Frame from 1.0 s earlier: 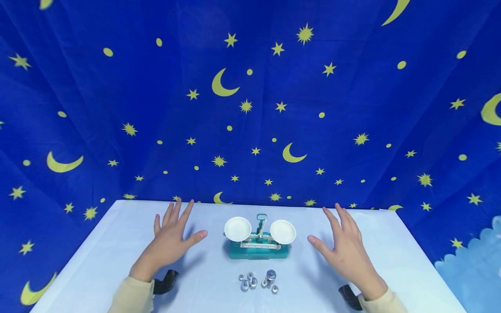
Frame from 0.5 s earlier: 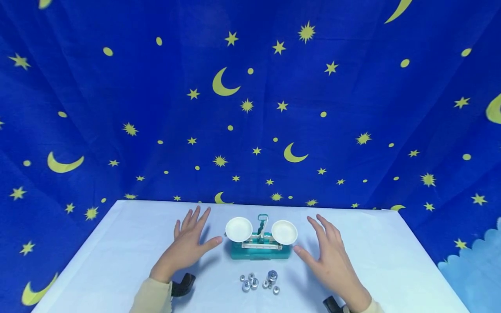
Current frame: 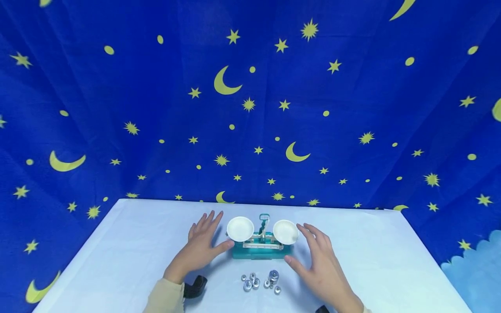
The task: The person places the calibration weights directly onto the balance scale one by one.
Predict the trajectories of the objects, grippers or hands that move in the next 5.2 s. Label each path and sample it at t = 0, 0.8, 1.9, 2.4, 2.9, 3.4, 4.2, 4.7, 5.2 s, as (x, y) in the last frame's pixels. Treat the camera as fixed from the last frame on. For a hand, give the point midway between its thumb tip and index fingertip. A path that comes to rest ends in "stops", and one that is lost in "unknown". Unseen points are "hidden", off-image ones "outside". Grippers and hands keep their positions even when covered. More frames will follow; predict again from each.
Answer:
large silver calibration weight: (273, 276) (273, 276) (273, 276) (273, 277) (273, 276) (273, 276) (273, 274) (275, 272) (278, 266)
left hand: (225, 226) (233, 233) (239, 242) stops
right hand: (289, 240) (281, 255) (267, 273) (269, 276) (270, 276) (272, 273) (272, 271) (275, 269) (278, 263)

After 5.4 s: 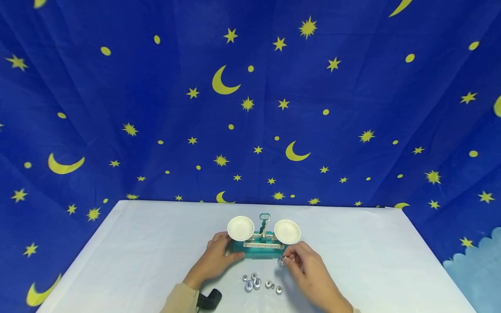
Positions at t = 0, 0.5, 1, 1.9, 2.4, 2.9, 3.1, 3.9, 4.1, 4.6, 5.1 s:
large silver calibration weight: (281, 262) (284, 252) (285, 242) (288, 230) stops
right hand: (281, 260) (285, 250) (286, 239) (288, 226) (290, 225) (289, 225) (289, 224) (270, 243) (266, 248) (260, 257) (254, 265)

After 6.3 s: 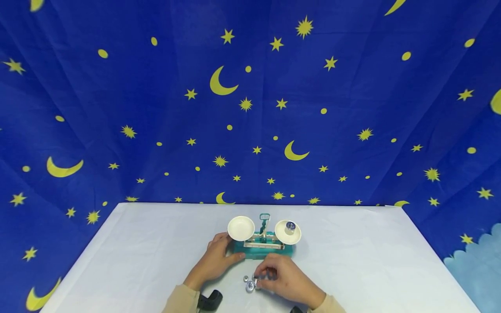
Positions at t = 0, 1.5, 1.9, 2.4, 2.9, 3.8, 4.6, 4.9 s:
medium silver calibration weight: (257, 283) (257, 283) (256, 282) (258, 279) (259, 275) (264, 262) (272, 248) (275, 242)
right hand: (252, 282) (253, 283) (253, 283) (255, 280) (257, 274) (261, 263) (269, 246) (272, 242)

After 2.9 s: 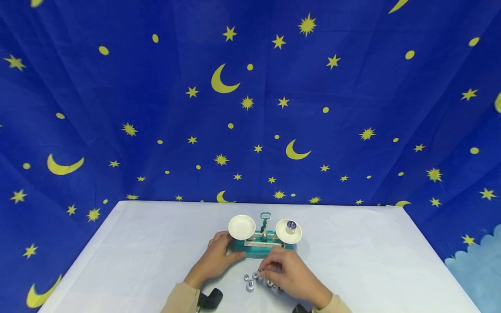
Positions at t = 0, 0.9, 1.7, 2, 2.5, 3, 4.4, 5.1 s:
medium silver calibration weight: (260, 274) (265, 262) (273, 247) (276, 242) (280, 236) (283, 232) stops
right hand: (257, 274) (262, 262) (270, 246) (273, 241) (278, 235) (281, 231) (281, 226) (283, 225)

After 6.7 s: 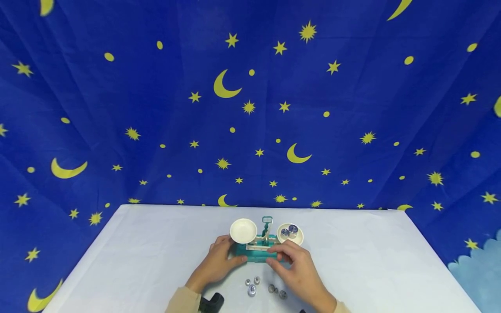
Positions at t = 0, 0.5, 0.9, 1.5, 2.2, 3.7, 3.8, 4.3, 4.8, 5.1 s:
tiny silver calibration weight: (276, 290) (276, 290) (276, 290) (277, 290) (277, 289) (277, 286) (278, 286) (280, 280) (283, 273) (286, 268)
right hand: (264, 258) (263, 268) (267, 276) (272, 287) (273, 294) (276, 289) (276, 288) (278, 283) (282, 274) (285, 270)

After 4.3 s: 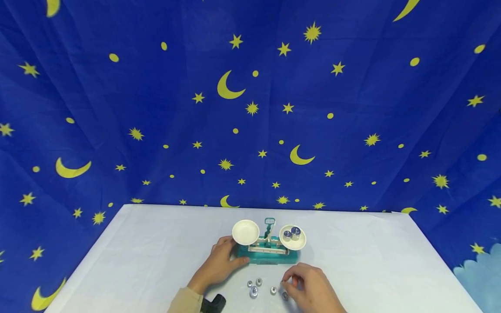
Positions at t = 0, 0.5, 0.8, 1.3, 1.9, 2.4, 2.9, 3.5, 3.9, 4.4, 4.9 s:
tiny silver calibration weight: (283, 283) (286, 275) (288, 270) (292, 265) (295, 258) (296, 250) (298, 244) (299, 241) stops
right hand: (280, 285) (285, 276) (287, 272) (291, 267) (294, 260) (296, 252) (297, 246) (299, 242) stops

